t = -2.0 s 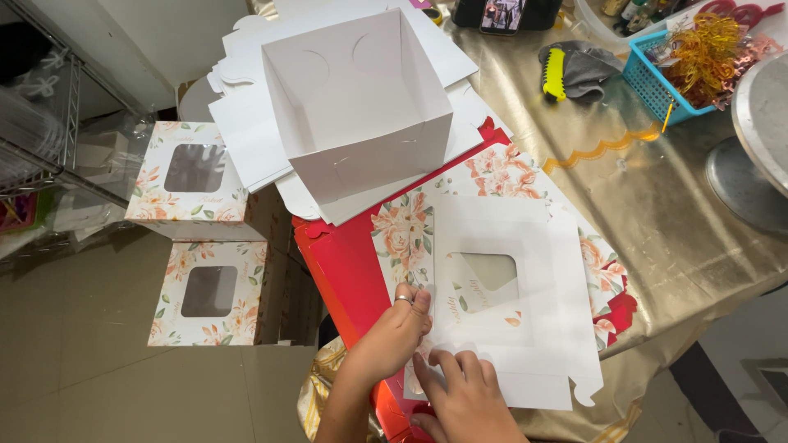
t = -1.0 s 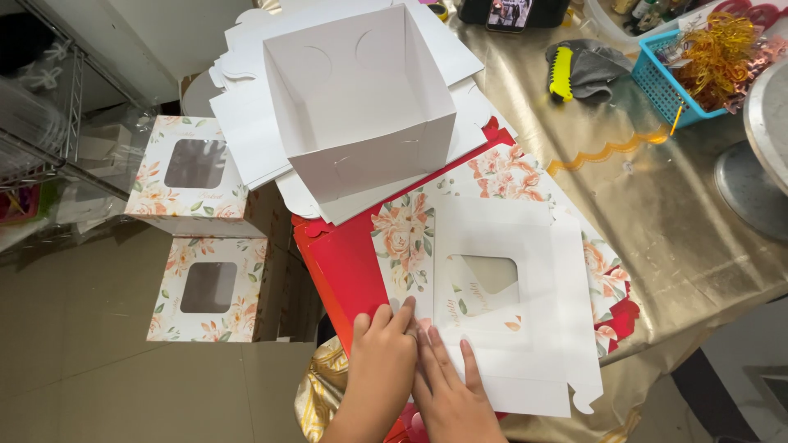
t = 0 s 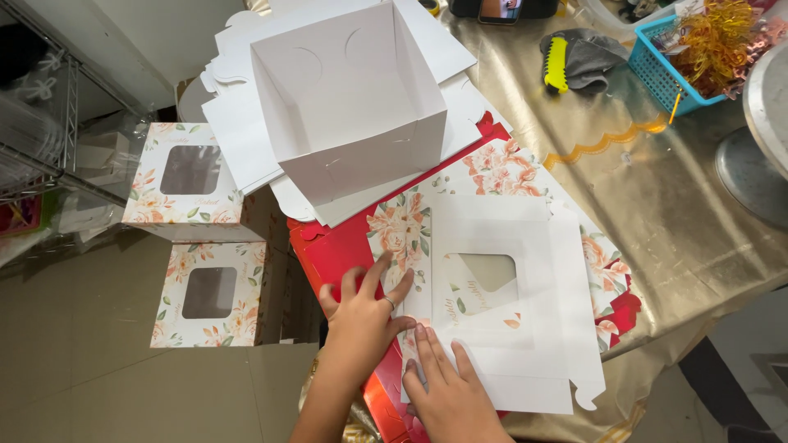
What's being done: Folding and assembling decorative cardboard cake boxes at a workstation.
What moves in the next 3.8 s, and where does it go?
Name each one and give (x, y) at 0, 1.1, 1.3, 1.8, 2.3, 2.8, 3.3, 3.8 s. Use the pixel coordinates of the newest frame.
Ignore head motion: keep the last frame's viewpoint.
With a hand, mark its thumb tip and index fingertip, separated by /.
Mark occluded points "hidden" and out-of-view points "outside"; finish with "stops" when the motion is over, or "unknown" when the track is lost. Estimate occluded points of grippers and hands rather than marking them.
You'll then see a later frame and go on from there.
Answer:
left hand: (412, 323)/(411, 272) (399, 302)/(409, 251) (403, 286)/(412, 235) (404, 269)/(407, 228) (408, 249)/(409, 226) (408, 266)/(411, 219) (399, 266)/(407, 238) (414, 273)/(409, 257)
right hand: (414, 394)/(417, 367) (409, 401)/(412, 330) stops

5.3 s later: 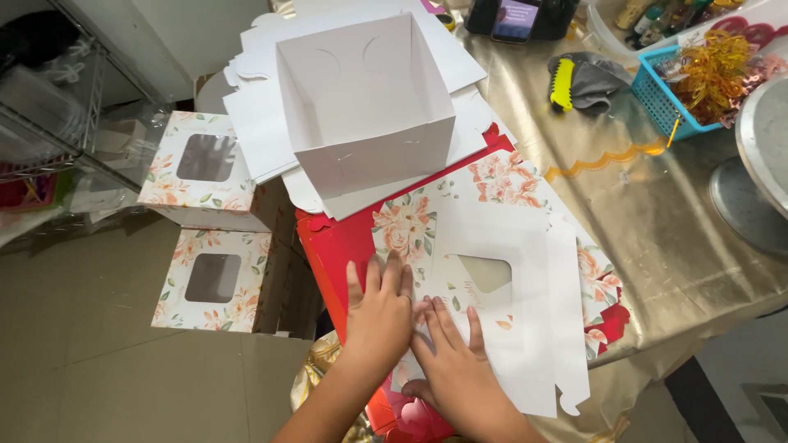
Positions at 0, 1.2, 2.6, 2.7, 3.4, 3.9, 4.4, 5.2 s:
floral cardboard box lid with window: (478, 289) (481, 297) (455, 284) (455, 285) (457, 283) (459, 282) (478, 281) (482, 267)
left hand: (417, 310)/(401, 266) (417, 299)/(400, 264) (372, 379)/(387, 355) (382, 391)/(391, 357) (400, 368)/(400, 359) (408, 346)/(399, 331) (416, 345)/(415, 338) (425, 333)/(429, 319)
right hand: (407, 391)/(411, 323) (513, 408)/(511, 357) (513, 387)/(498, 368) (514, 386)/(500, 368) (518, 381)/(502, 367) (505, 353)/(499, 335) (521, 370)/(521, 358) (500, 360)/(507, 325)

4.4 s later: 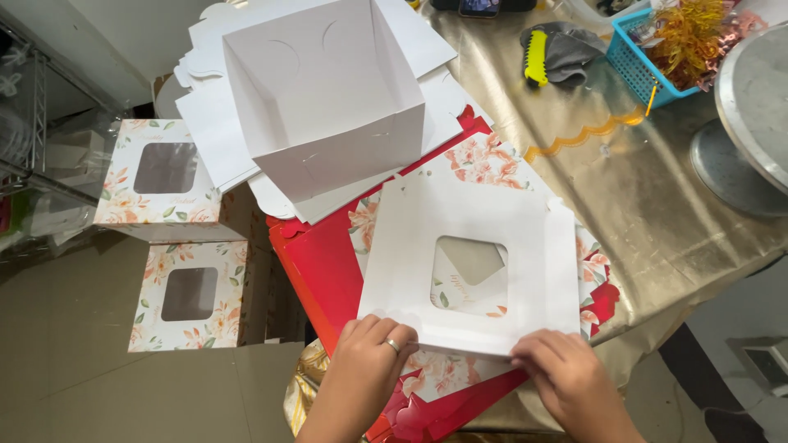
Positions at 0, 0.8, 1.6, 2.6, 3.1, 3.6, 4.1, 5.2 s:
floral cardboard box lid with window: (469, 276) (472, 261) (471, 259) (477, 257) stops
left hand: (410, 349)/(409, 342) (419, 335)/(422, 320) (462, 360)/(459, 328) (470, 365)/(478, 331) (466, 367)/(483, 330) (466, 363)/(483, 329) (483, 367)/(492, 330) (475, 371)/(493, 325)
right hand: (520, 363)/(519, 351) (498, 353)/(502, 317) (470, 387)/(472, 321) (491, 378)/(494, 330) (491, 370)/(513, 346) (488, 369)/(512, 352) (492, 382)/(511, 345) (520, 391)/(530, 347)

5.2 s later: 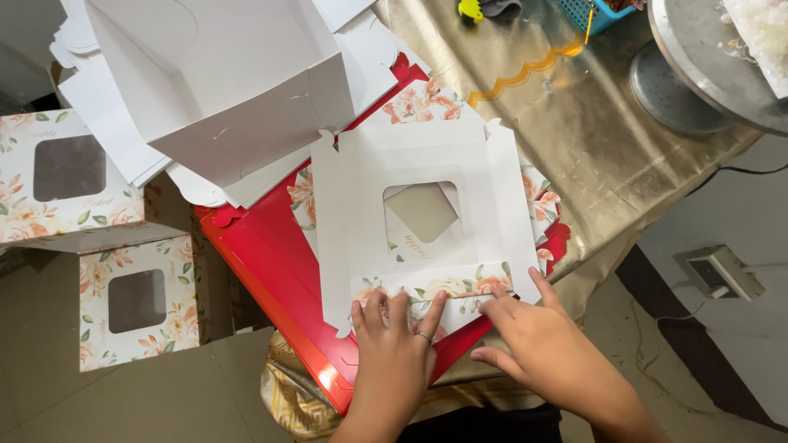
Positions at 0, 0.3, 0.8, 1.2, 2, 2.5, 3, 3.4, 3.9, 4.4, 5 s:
floral cardboard box lid with window: (422, 221) (419, 222) (415, 219) (414, 220) (420, 222) (422, 219) (425, 218) (424, 224) (425, 225) (424, 225) (430, 255)
left hand: (431, 341)/(443, 292) (432, 352)/(438, 294) (451, 340)/(452, 293) (454, 338)/(449, 289) (451, 328)/(458, 288) (454, 337)/(433, 288) (442, 337)/(436, 290) (441, 347)/(437, 298) (448, 348)/(438, 302) (451, 349)/(437, 303) (456, 386)/(440, 320)
right hand: (476, 354)/(483, 309) (471, 344)/(482, 299) (461, 358)/(465, 310) (460, 361)/(461, 301) (465, 352)/(466, 296) (458, 356)/(471, 295) (454, 350)/(475, 305) (469, 351)/(481, 299) (450, 322)/(482, 297) (398, 173)/(400, 128) (400, 192)/(400, 150)

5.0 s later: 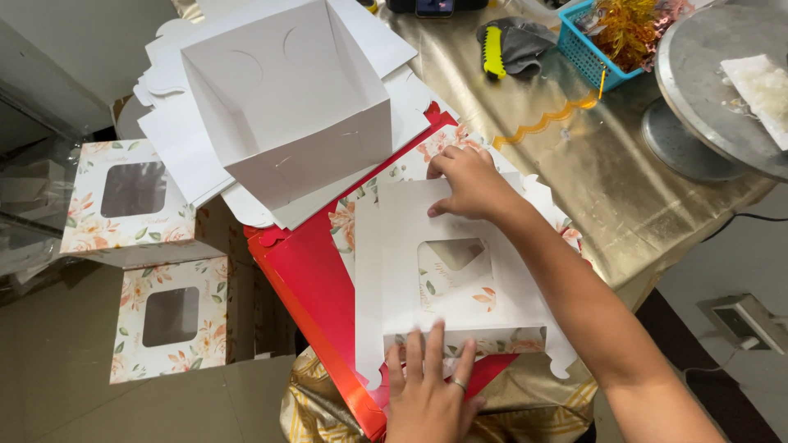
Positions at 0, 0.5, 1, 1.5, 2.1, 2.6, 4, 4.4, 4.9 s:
floral cardboard box lid with window: (458, 276) (451, 287) stops
left hand: (481, 402)/(467, 336) (457, 336)/(421, 279) (457, 329)/(417, 269) (435, 276)/(399, 229) (426, 267)/(396, 229) (411, 254)/(401, 230) (456, 257)/(457, 219) (463, 247)/(454, 229) (449, 250)/(456, 221)
right hand: (432, 218)/(434, 182) (416, 228)/(422, 200) (431, 260)/(422, 238) (431, 272)/(423, 236) (459, 256)/(462, 217) (476, 244)/(478, 211) (476, 212)/(492, 211) (481, 205)/(480, 204) (488, 212)/(506, 209)

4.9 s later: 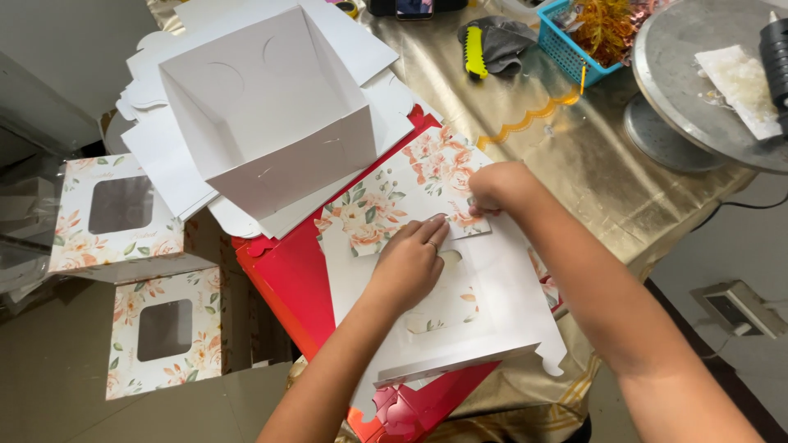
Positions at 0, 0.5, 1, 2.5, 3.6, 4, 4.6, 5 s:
floral cardboard box lid with window: (437, 290) (434, 289) (434, 286) (429, 293) (427, 288) (430, 292) (452, 248) (450, 254)
left hand: (435, 254)/(442, 224) (413, 239)/(431, 224) (373, 207)/(394, 195) (400, 218)/(387, 243) (399, 237)/(395, 242) (331, 301)/(341, 304) (353, 380)/(340, 354) (370, 358)/(371, 331)
right hand: (476, 213)/(493, 209) (478, 210)/(491, 199) (475, 209)/(485, 196) (428, 245)/(434, 226) (429, 251)/(424, 224) (418, 250)/(417, 216) (421, 272)/(418, 240) (430, 384)/(423, 345)

